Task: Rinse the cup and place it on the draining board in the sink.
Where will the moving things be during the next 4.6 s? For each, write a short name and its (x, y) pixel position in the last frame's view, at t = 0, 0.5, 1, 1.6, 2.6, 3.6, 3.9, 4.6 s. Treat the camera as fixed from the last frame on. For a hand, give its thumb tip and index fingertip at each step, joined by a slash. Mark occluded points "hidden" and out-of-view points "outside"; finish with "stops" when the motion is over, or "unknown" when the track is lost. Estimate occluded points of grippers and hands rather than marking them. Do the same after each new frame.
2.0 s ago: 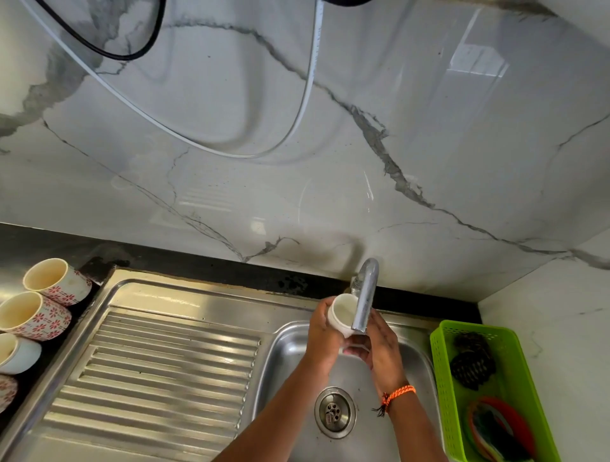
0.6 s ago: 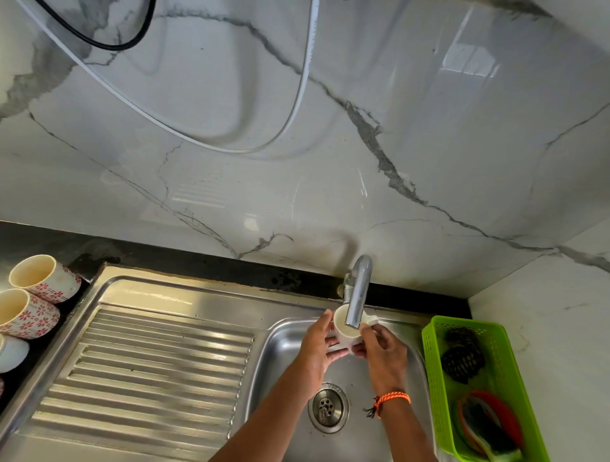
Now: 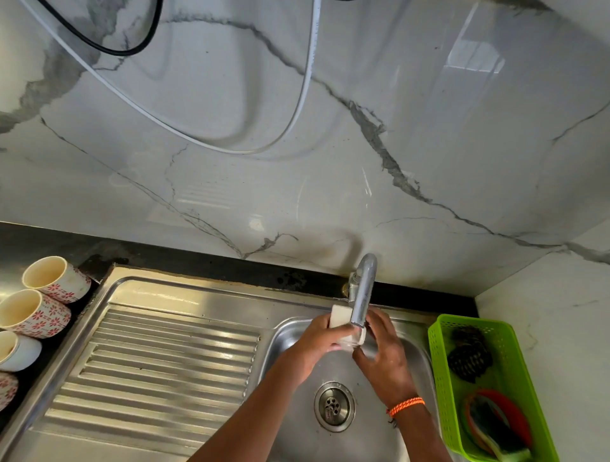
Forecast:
small white cup: (347, 327) (346, 334) (346, 338) (342, 332) (339, 320) (345, 311) (344, 316) (365, 327)
left hand: (357, 325)/(353, 322) (353, 318)/(355, 317) (347, 313)/(348, 323) (338, 307)/(338, 321) (340, 313)/(356, 319) (333, 303)/(340, 298) (346, 305)/(359, 314) (381, 339)/(366, 312)
right hand: (351, 348)/(360, 310) (343, 359)/(360, 318) (354, 330)/(352, 337) (358, 332)/(350, 342) (333, 322)/(342, 290) (331, 348)/(330, 313) (344, 316)/(352, 285) (374, 327)/(353, 325)

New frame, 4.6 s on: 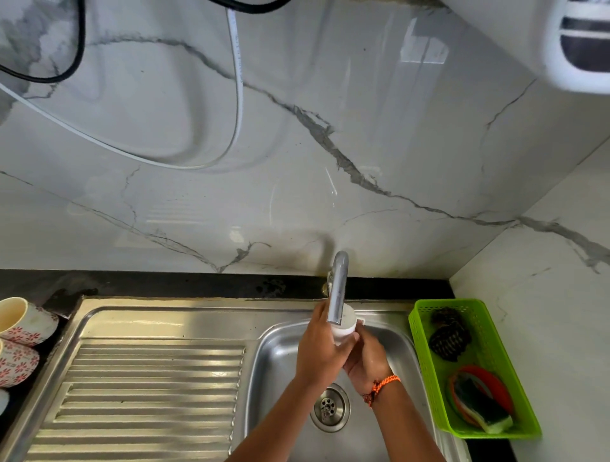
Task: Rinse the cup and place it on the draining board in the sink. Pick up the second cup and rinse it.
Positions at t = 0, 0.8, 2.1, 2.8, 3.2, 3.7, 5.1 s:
small white cup: (344, 324) (316, 326) (257, 394) (100, 377) (101, 361) stops
red floral mug: hidden hidden outside outside outside outside (308, 364)
left hand: (360, 333)/(343, 309) (308, 315)/(314, 319) (224, 413)/(233, 411) (84, 389)/(88, 375) (80, 369)/(93, 361) outside (298, 377)/(298, 379)
right hand: (353, 322)/(334, 323) (307, 342)/(328, 322) (253, 439)/(258, 394) (61, 408)/(89, 369) (72, 389)/(95, 355) outside (277, 397)/(310, 357)

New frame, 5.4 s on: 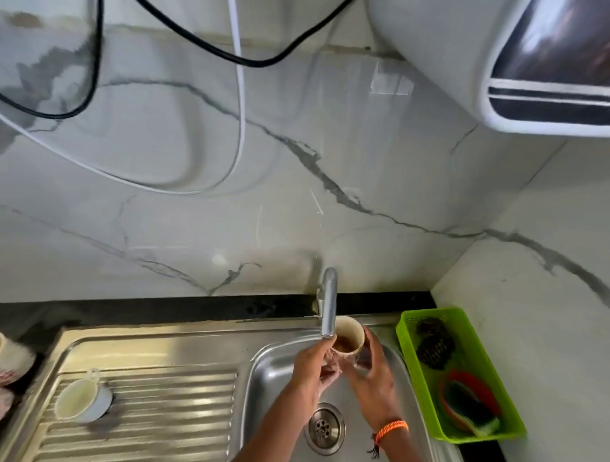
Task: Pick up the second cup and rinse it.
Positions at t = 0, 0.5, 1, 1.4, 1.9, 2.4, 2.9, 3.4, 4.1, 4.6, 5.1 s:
red floral mug: (347, 340) (329, 313) (312, 327) (323, 345) (340, 333) (319, 315) (316, 338) (340, 337) (316, 344) (316, 360) (328, 369)
left hand: (336, 343)/(337, 352) (323, 314)/(326, 318) (307, 326)/(310, 329) (315, 343)/(319, 349) (324, 341)/(328, 345) (314, 314)/(314, 311) (308, 338)/(307, 337) (334, 343)/(328, 343) (329, 357)/(304, 333) (335, 400)/(306, 349) (340, 416)/(319, 351)
right hand: (336, 359)/(356, 328) (348, 321)/(341, 314) (335, 333)/(329, 324) (341, 345)/(339, 338) (369, 339)/(362, 326) (348, 315)/(336, 309) (348, 339)/(335, 334) (374, 339)/(361, 332) (342, 327)/(334, 329) (357, 364)/(343, 358) (363, 388)/(348, 369)

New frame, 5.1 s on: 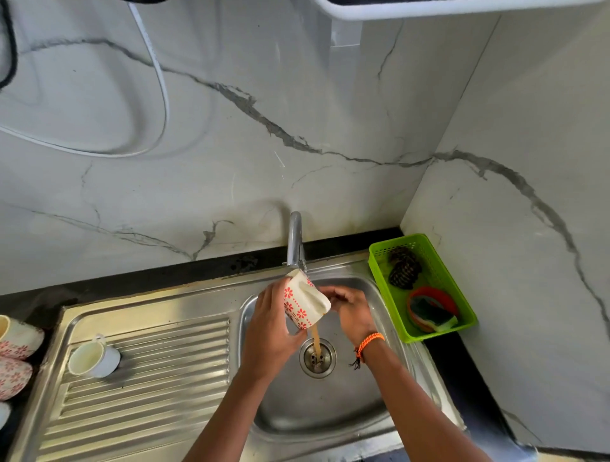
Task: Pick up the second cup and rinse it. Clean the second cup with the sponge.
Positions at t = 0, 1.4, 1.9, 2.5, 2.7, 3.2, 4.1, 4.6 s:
red floral mug: (305, 300) (238, 335) (197, 341) (157, 387) (137, 372) (84, 367) (108, 356) (154, 351)
green scrub sponge: (434, 314) (371, 281) (198, 351) (119, 392) (104, 410) (34, 405) (64, 404) (128, 365)
left hand: (312, 329)/(287, 279) (213, 336)/(244, 321) (174, 337)/(227, 329) (123, 373)/(191, 353) (89, 374)/(168, 354) (29, 342)/(128, 332) (55, 333)/(138, 329) (102, 324)/(180, 323)
right hand: (334, 308)/(318, 294) (365, 285)/(365, 272) (208, 376)/(194, 349) (141, 420)/(130, 373) (134, 433)/(117, 390) (83, 408)/(57, 364) (104, 409)/(85, 362) (154, 375)/(143, 329)

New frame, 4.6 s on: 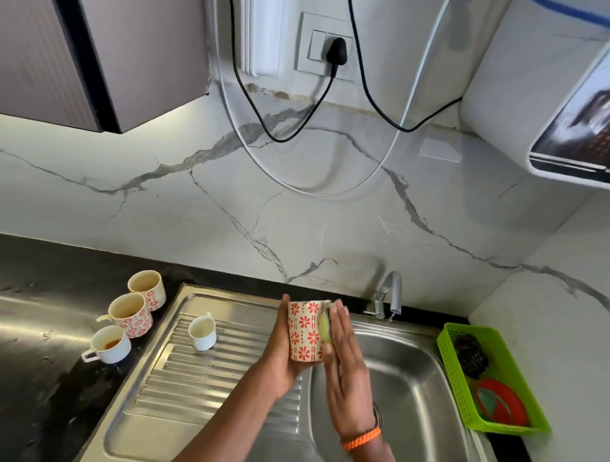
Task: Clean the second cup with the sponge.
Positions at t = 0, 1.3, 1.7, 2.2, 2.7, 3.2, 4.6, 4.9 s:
red floral mug: (309, 331) (356, 261) (360, 254) (369, 247) (372, 241) (367, 240) (367, 252) (361, 242)
green scrub sponge: (326, 326) (373, 278) (377, 248) (387, 239) (384, 251) (377, 261) (398, 224) (381, 263)
left hand: (288, 297)/(325, 318) (361, 242)/(364, 250) (362, 231)/(369, 236) (365, 221)/(379, 229) (360, 220)/(376, 232) (357, 218)/(372, 234) (362, 239)/(375, 243) (347, 232)/(368, 245)
right hand: (328, 343)/(335, 307) (374, 299)/(383, 261) (377, 271)/(390, 232) (387, 262)/(401, 222) (384, 276)/(397, 233) (378, 285)/(392, 243) (398, 242)/(411, 210) (382, 280)/(394, 245)

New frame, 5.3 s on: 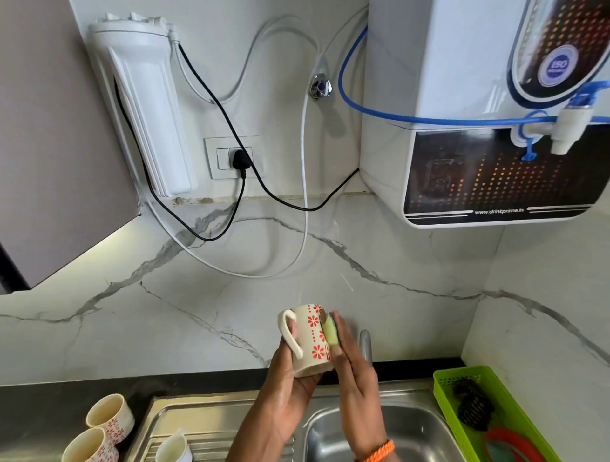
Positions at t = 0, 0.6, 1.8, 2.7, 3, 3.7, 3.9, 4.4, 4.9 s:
red floral mug: (308, 339) (301, 345) (306, 363) (289, 355) (306, 362) (299, 359) (303, 361) (309, 362) (302, 357)
green scrub sponge: (330, 330) (319, 351) (328, 353) (319, 370) (335, 334) (340, 369) (348, 372) (339, 332) (311, 349)
left hand: (293, 324)/(322, 324) (297, 337)/(327, 338) (311, 363)/(325, 357) (302, 347)/(297, 340) (326, 357)/(304, 342) (312, 353)/(311, 344) (315, 354)/(312, 346) (327, 377)/(327, 355) (301, 345)/(314, 341)
right hand: (333, 348)/(333, 314) (326, 387)/(324, 344) (333, 364)/(326, 330) (326, 388)/(323, 351) (338, 350)/(342, 316) (345, 367)/(335, 347) (356, 364)/(345, 350) (345, 347)/(347, 318) (320, 377)/(312, 341)

